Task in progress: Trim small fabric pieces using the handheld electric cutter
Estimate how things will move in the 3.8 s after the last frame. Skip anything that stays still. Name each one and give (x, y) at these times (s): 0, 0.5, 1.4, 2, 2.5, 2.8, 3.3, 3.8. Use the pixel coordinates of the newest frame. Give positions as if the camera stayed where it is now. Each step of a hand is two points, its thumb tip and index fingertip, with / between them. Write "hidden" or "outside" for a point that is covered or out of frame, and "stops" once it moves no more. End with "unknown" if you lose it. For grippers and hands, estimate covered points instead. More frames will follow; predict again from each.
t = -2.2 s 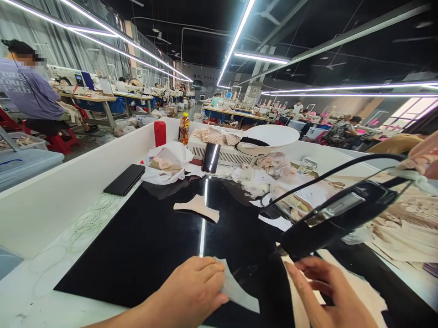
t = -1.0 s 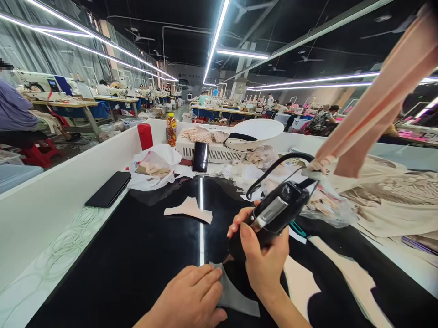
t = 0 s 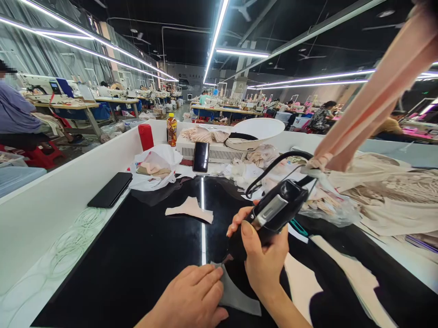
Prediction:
black handheld electric cutter: (270, 215) (264, 216) (285, 225) (342, 260) (353, 268) (351, 273) (328, 255) (268, 242)
sheer gray fabric piece: (225, 290) (225, 290) (225, 290) (226, 288) (227, 290) (228, 290) (229, 291) (211, 290)
left hand: (234, 310)/(221, 289) (232, 312)/(221, 289) (231, 312)/(224, 291) (230, 311)/(226, 294) (231, 313)/(227, 294) (230, 312)/(227, 295) (222, 302)/(229, 289) (180, 306)/(189, 289)
right hand: (240, 217)/(254, 208) (236, 218)/(247, 210) (255, 228)/(267, 214) (303, 259)/(314, 241) (311, 268)/(320, 247) (308, 273)/(317, 251) (290, 259)/(303, 240) (232, 256)/(245, 233)

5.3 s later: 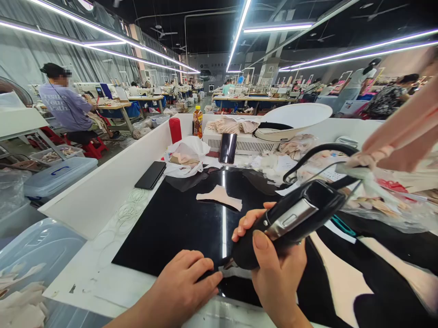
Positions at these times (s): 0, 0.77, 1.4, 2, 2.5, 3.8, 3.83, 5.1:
black handheld electric cutter: (290, 220) (289, 221) (286, 225) (343, 209) (335, 214) (322, 233) (321, 232) (358, 224)
sheer gray fabric piece: (240, 272) (240, 271) (240, 274) (254, 270) (258, 267) (250, 270) (250, 271) (236, 248)
left hand: (219, 281)/(223, 275) (219, 280)/(224, 277) (214, 271)/(220, 271) (230, 268)/(243, 254) (244, 296)/(260, 256) (242, 305)/(263, 250) (242, 306)/(263, 249) (218, 227)/(222, 233)
right hand: (252, 226)/(264, 213) (253, 225)/(265, 211) (249, 227)/(262, 212) (291, 210)/(312, 199) (285, 215)/(301, 202) (278, 233)/(288, 214) (276, 233)/(287, 215) (307, 219)/(323, 206)

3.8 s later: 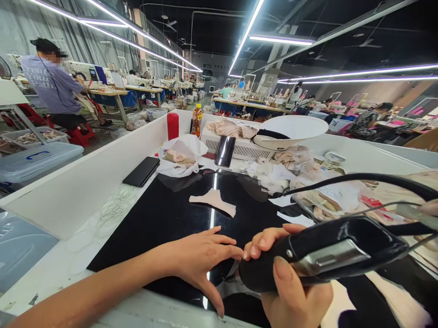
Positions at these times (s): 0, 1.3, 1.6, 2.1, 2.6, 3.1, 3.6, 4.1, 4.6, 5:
black handheld electric cutter: (322, 254) (359, 248) (327, 232) (313, 226) (309, 233) (314, 245) (311, 247) (326, 268) (355, 265) (372, 253)
sheer gray fabric piece: (237, 282) (225, 257) (225, 258) (223, 260) (222, 260) (222, 261) (222, 261) (222, 262) (232, 254) (237, 264)
left hand: (226, 320)/(253, 260) (208, 233)/(211, 239) (228, 282)/(237, 251) (223, 309)/(240, 256) (223, 310)/(241, 256) (222, 311)/(240, 255) (223, 311)/(240, 254) (222, 308)/(239, 263) (225, 258)/(230, 254) (229, 271)/(233, 277)
right hand: (273, 250)/(285, 230) (306, 238)/(322, 225) (284, 223)/(300, 214) (272, 220)/(290, 212) (270, 226)/(285, 216) (270, 239)/(284, 225) (269, 239)/(282, 226) (272, 257)/(285, 238) (301, 255)/(312, 237) (314, 241)/(333, 232)

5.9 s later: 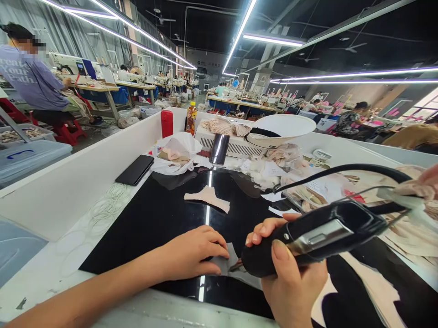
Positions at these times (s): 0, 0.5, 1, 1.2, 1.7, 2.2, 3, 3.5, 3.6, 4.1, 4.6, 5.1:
black handheld electric cutter: (315, 237) (320, 243) (321, 232) (327, 234) (317, 240) (317, 248) (345, 240) (333, 243) (328, 242) (341, 243) (353, 244) (347, 243)
left hand: (220, 278)/(231, 262) (221, 279)/(233, 263) (222, 279)/(236, 266) (222, 293)/(239, 275) (221, 302)/(241, 273) (223, 306)/(242, 272) (228, 304)/(239, 275) (227, 304)/(241, 279) (226, 303)/(241, 278) (225, 302)/(239, 281) (222, 301)/(238, 283) (223, 294)/(238, 281)
right hand: (272, 235)/(285, 219) (273, 240)/(286, 223) (278, 226)/(293, 216) (282, 228)/(297, 217) (276, 235)/(289, 222) (272, 244)/(283, 227) (297, 230)/(314, 220) (286, 233)/(304, 223) (286, 232)/(304, 222) (296, 231)/(314, 225) (311, 232)/(330, 226) (308, 231)/(325, 227)

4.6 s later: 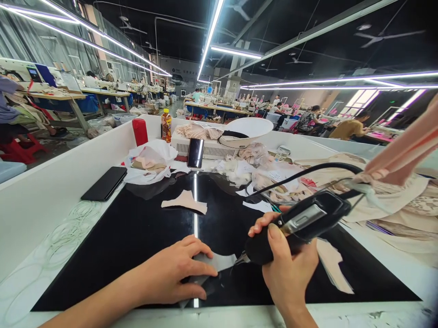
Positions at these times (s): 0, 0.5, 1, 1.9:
black handheld electric cutter: (299, 224) (295, 223) (299, 209) (290, 188)
sheer gray fabric piece: (207, 263) (208, 263) (204, 264) (194, 249)
left hand: (204, 304)/(218, 281) (205, 297)/(218, 280) (197, 256)/(199, 253) (195, 243)/(198, 237)
right hand: (267, 220)/(281, 212) (265, 220)/(278, 213) (280, 226)/(316, 220) (213, 245)/(208, 230)

